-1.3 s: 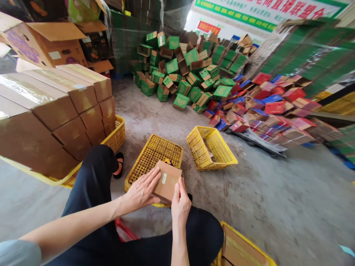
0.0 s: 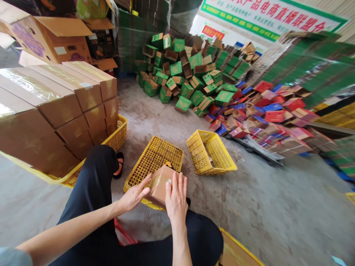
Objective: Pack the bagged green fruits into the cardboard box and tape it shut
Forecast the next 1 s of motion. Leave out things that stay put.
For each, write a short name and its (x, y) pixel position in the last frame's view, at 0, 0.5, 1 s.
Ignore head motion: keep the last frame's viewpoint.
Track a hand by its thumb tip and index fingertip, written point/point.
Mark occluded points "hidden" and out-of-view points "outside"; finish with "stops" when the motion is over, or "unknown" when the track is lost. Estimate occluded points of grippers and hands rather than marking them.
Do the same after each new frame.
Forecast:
small taped brown cardboard box: (163, 186) (169, 193) (155, 187)
left hand: (149, 189)/(152, 178) (159, 180)/(156, 184) (140, 172)/(135, 171)
right hand: (167, 183)/(175, 172) (188, 193)/(192, 182) unknown

